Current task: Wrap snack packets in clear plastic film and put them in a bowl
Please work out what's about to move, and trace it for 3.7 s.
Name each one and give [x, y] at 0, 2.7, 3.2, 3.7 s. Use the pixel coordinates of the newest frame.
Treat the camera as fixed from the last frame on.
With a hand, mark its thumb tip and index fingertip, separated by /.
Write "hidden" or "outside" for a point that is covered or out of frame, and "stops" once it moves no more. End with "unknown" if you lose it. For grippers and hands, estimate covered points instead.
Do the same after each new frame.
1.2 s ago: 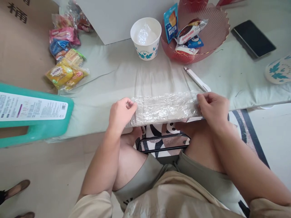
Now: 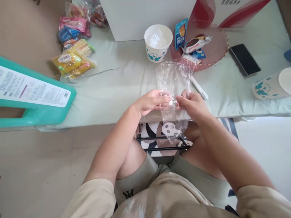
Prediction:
clear plastic film: [174, 97] [182, 89] stops
right hand: [173, 97]/[182, 101] [192, 82]/[184, 90] [192, 82]/[183, 90] [189, 82]/[184, 90]

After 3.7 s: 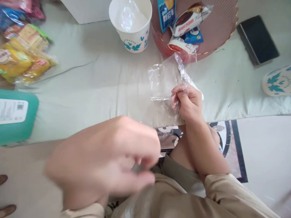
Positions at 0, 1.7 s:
clear plastic film: [167, 94] [162, 108]
left hand: [148, 96]/[145, 97] [150, 94]/[152, 96]

